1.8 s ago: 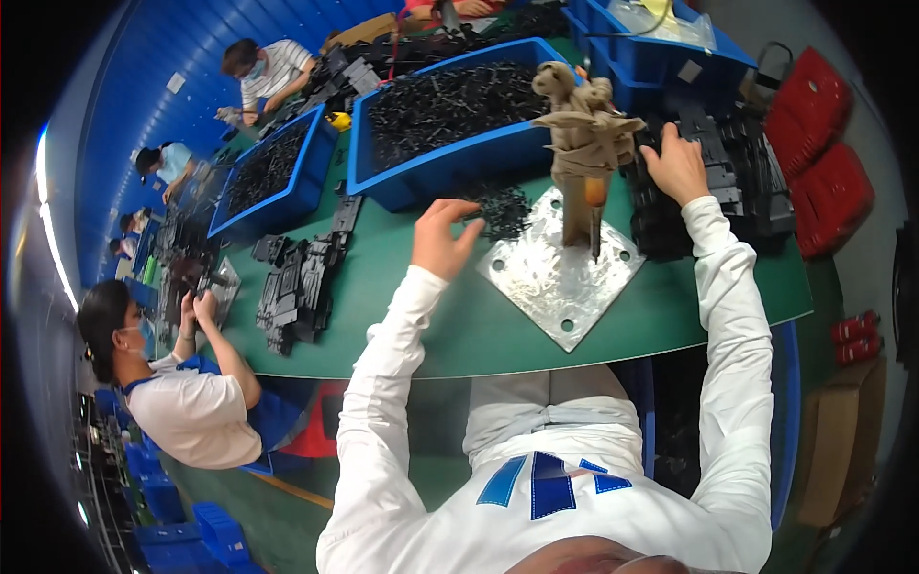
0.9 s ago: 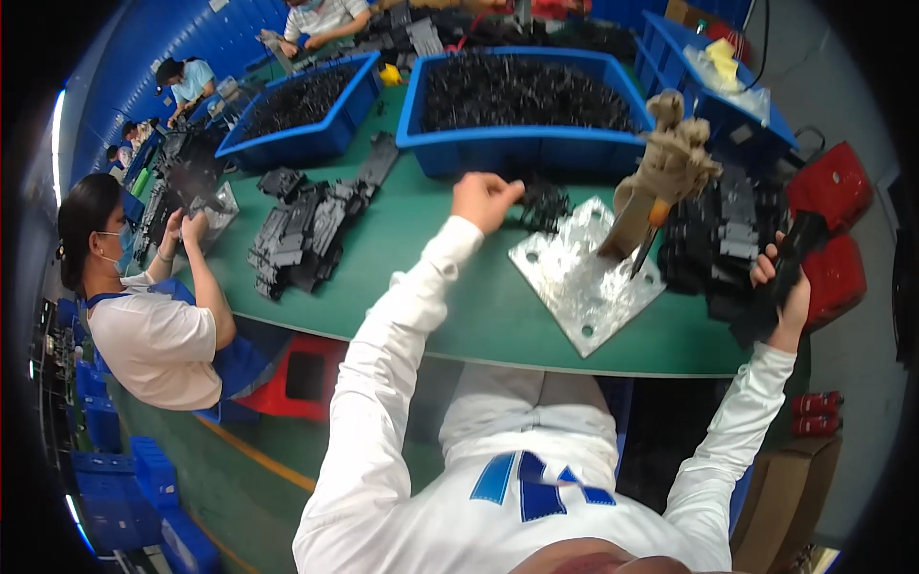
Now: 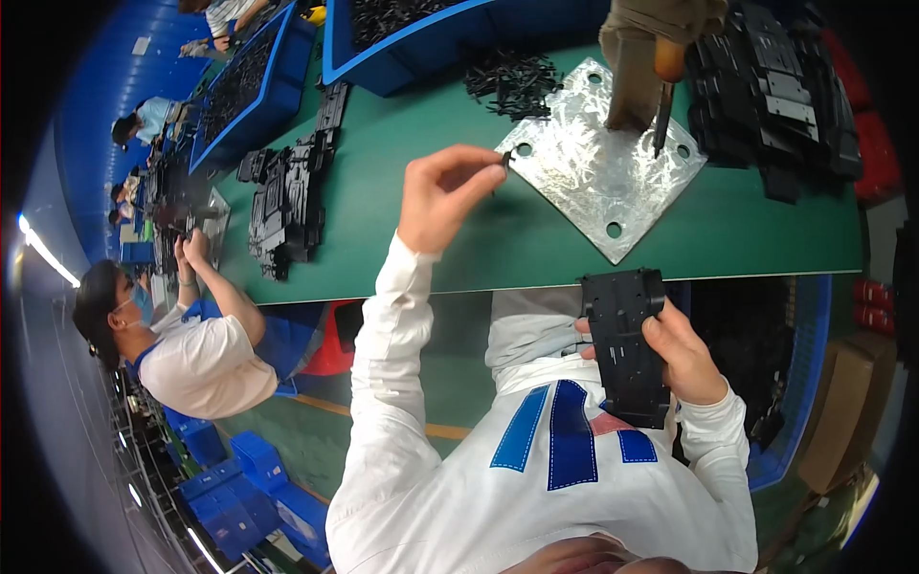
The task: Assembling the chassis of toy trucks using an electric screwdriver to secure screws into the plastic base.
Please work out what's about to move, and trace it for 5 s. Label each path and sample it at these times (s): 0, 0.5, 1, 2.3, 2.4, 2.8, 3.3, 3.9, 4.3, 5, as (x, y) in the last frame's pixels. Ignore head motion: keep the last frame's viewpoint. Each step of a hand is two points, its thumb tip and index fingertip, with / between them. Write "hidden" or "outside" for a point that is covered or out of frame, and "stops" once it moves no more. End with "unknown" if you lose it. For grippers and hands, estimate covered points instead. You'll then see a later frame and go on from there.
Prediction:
black plastic toy truck chassis: (627, 344) (589, 315) (583, 324) (597, 321) (598, 321) (601, 323) (611, 338) (611, 330) stops
small black plastic linkage piece: (505, 158) (553, 271) (575, 305) (585, 307) (585, 307) (590, 307) (600, 308) (600, 296) (601, 307) (604, 308)
left hand: (499, 174)/(499, 162) (547, 278)/(549, 255) (556, 302)/(569, 290) (567, 310)/(583, 298) (568, 310)/(583, 293) (573, 314)/(599, 296) (591, 322)/(572, 273) (579, 312)/(580, 268) (584, 325)/(579, 277) (580, 317)/(580, 283)
right hand: (640, 318)/(605, 286) (596, 299)/(591, 244) (583, 316)/(589, 240) (600, 324)/(613, 264) (601, 324)/(614, 264) (602, 329)/(615, 266) (629, 320)/(632, 257) (637, 308)/(637, 247) (637, 319)/(643, 255) (640, 319)/(646, 257)

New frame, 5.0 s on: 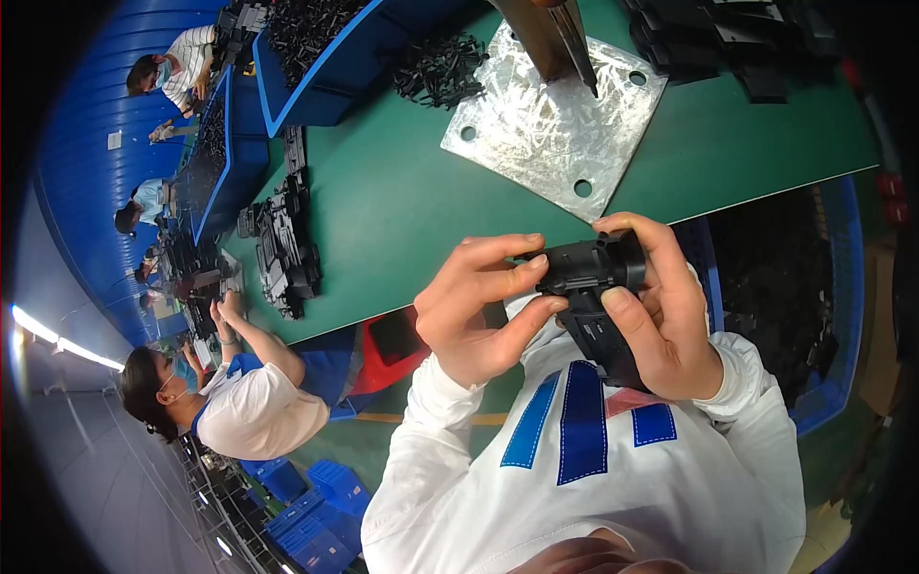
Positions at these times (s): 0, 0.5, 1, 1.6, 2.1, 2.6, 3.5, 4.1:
black plastic toy truck chassis: (593, 304) (598, 312) (591, 298) (583, 276) (580, 264) (576, 267) (662, 235) (651, 206)
left hand: (557, 297)/(538, 265) (563, 310)/(544, 272) (558, 305)/(529, 248) (569, 290)/(552, 246) (566, 274)/(556, 235) (569, 279)/(553, 233) (586, 201)/(573, 153) (575, 159)/(555, 133)
right hand: (613, 289)/(606, 216) (618, 295)/(605, 224) (608, 298)/(599, 228) (602, 293)/(575, 225) (584, 306)/(569, 250) (590, 289)/(563, 275) (649, 165)/(599, 164) (643, 132)/(583, 148)

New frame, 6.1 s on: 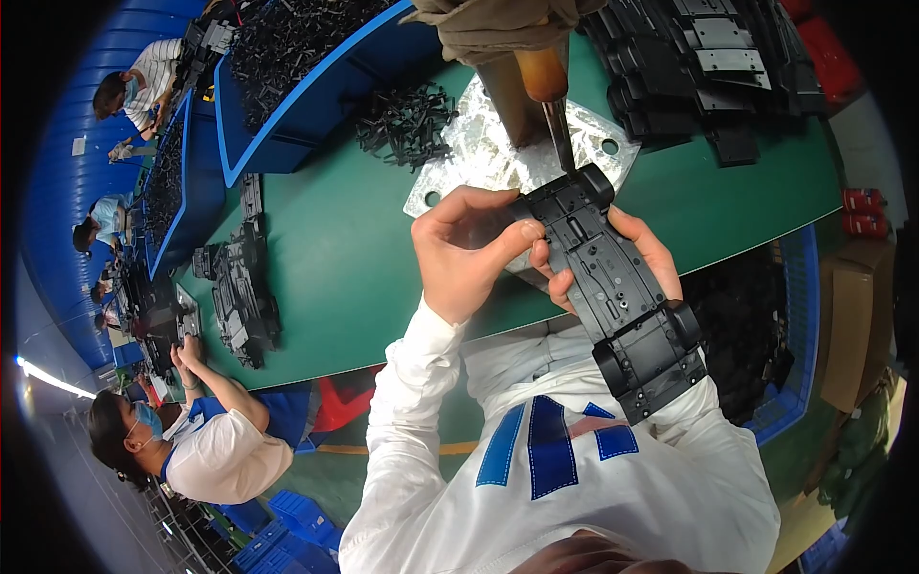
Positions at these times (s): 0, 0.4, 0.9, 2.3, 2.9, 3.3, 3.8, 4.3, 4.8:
right hand: (612, 206)/(545, 212) (613, 207)/(546, 212) (613, 207)/(546, 212) (613, 207)/(546, 215) (613, 207)/(544, 218) (611, 206)/(545, 217) (612, 206)/(544, 218) (615, 206)/(548, 215) (626, 197)/(567, 203)

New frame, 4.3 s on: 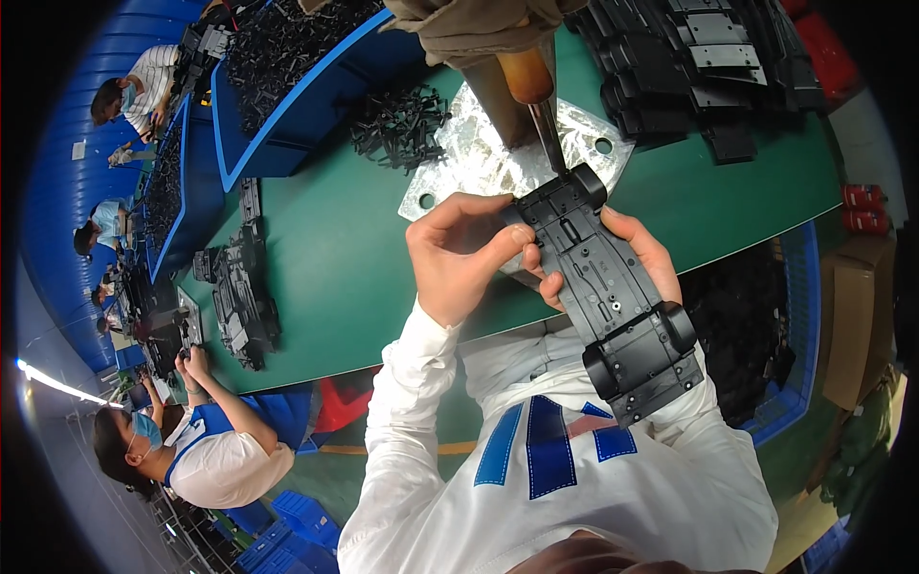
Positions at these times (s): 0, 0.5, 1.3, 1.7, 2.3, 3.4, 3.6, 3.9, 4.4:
black plastic toy truck chassis: (606, 287) (619, 275) (625, 274) stops
left hand: (522, 229)/(507, 204) (538, 219)/(524, 186) (546, 212)/(544, 190) stops
right hand: (608, 206)/(541, 216) (620, 196)/(560, 203) unknown

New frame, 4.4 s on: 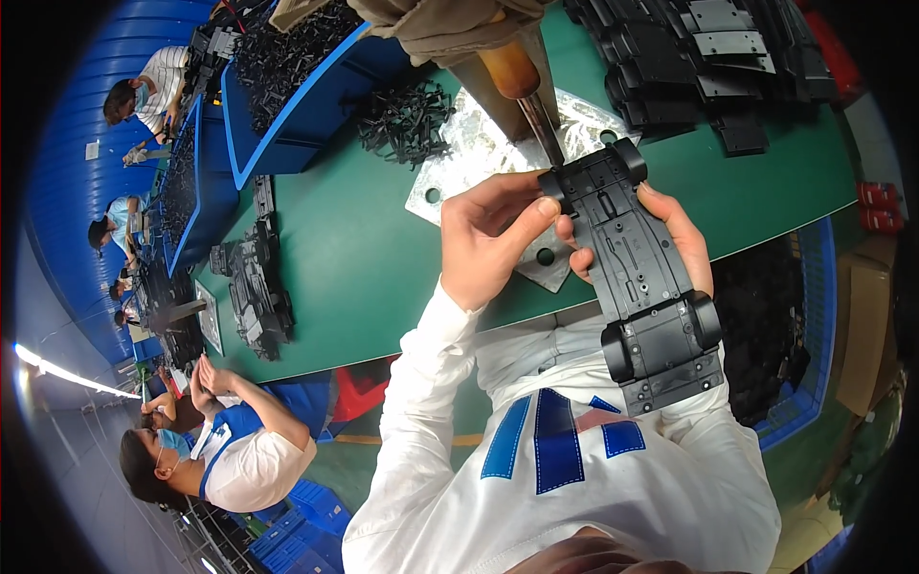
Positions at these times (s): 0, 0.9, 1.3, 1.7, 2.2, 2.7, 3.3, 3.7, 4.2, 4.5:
black plastic toy truck chassis: (632, 270) (635, 265) (636, 265) (637, 264) (634, 267) (626, 309) (594, 327) (592, 314) (592, 285) (597, 274)
right hand: (643, 179)/(577, 188) (640, 179)/(573, 189) (640, 181)/(576, 189) (641, 178)/(573, 188) (641, 183)/(574, 192) (635, 237)/(579, 237) (625, 262)/(551, 264) (623, 255)/(556, 250) (618, 227)/(550, 236) (621, 217)/(552, 226)

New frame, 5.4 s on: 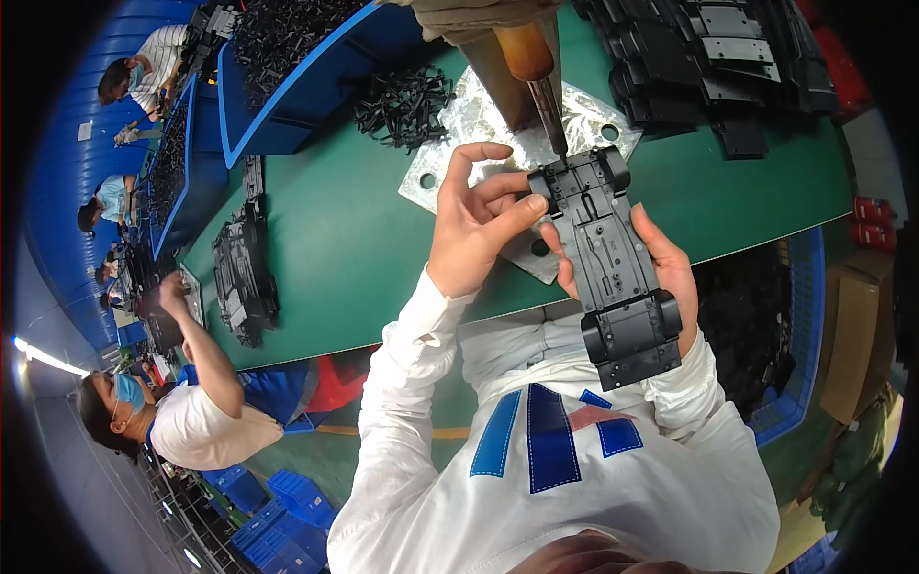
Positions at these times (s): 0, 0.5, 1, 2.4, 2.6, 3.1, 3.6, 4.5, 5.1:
black plastic toy truck chassis: (605, 261) (620, 259) (624, 259) (627, 261) (630, 262) (628, 262) (627, 261) (602, 243) (575, 236)
left hand: (539, 204)/(507, 155) (552, 197)/(513, 146) (547, 195)/(510, 143) (554, 198)/(511, 150) (555, 200)/(514, 151) (550, 198)/(511, 151) (555, 198)/(511, 152) (527, 188)/(486, 147) (494, 179)/(458, 144)
right hand: (639, 203)/(568, 199) (653, 199)/(585, 188) (657, 200)/(590, 187) (659, 200)/(592, 192) (661, 201)/(595, 193) (661, 201)/(595, 192) (657, 201)/(596, 190) (631, 186)/(561, 185) (601, 177)/(531, 179)

